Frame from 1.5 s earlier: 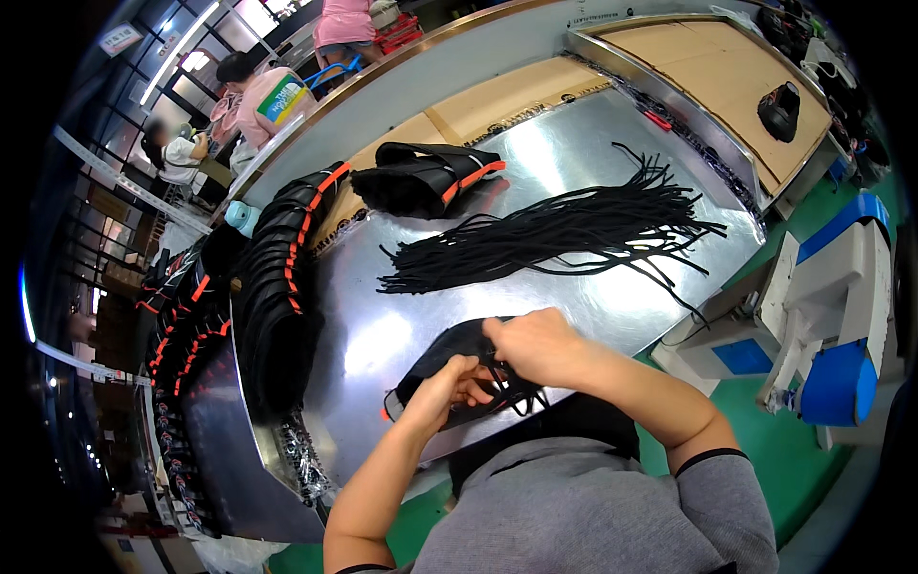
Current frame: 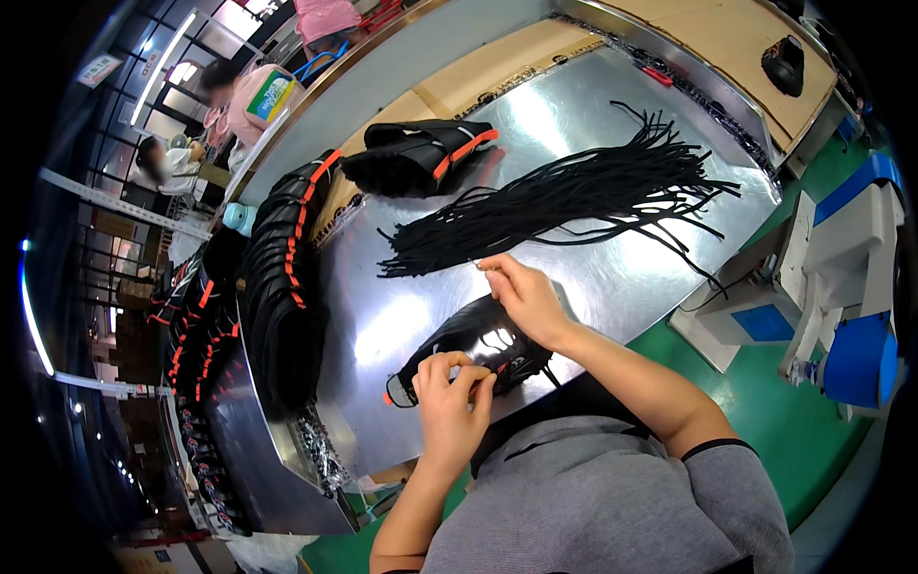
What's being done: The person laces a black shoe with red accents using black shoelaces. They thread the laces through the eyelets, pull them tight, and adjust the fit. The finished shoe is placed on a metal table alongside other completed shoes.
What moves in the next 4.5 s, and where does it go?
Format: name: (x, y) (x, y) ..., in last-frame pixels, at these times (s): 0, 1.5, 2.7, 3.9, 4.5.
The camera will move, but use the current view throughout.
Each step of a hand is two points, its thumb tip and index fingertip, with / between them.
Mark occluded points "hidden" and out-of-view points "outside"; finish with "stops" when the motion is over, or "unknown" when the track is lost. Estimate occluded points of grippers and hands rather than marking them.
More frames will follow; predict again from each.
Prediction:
black shoelace: (522, 359) (508, 332) (498, 371) (509, 366) (510, 386)
left hand: (487, 377)/(481, 375) (488, 360)/(479, 355) (491, 396)/(495, 391) (489, 364)/(463, 351) (487, 375)/(474, 346)
right hand: (492, 273)/(485, 266) (515, 362)/(527, 356) (497, 372)/(490, 363) (513, 353)/(523, 340) (500, 356)/(494, 333)

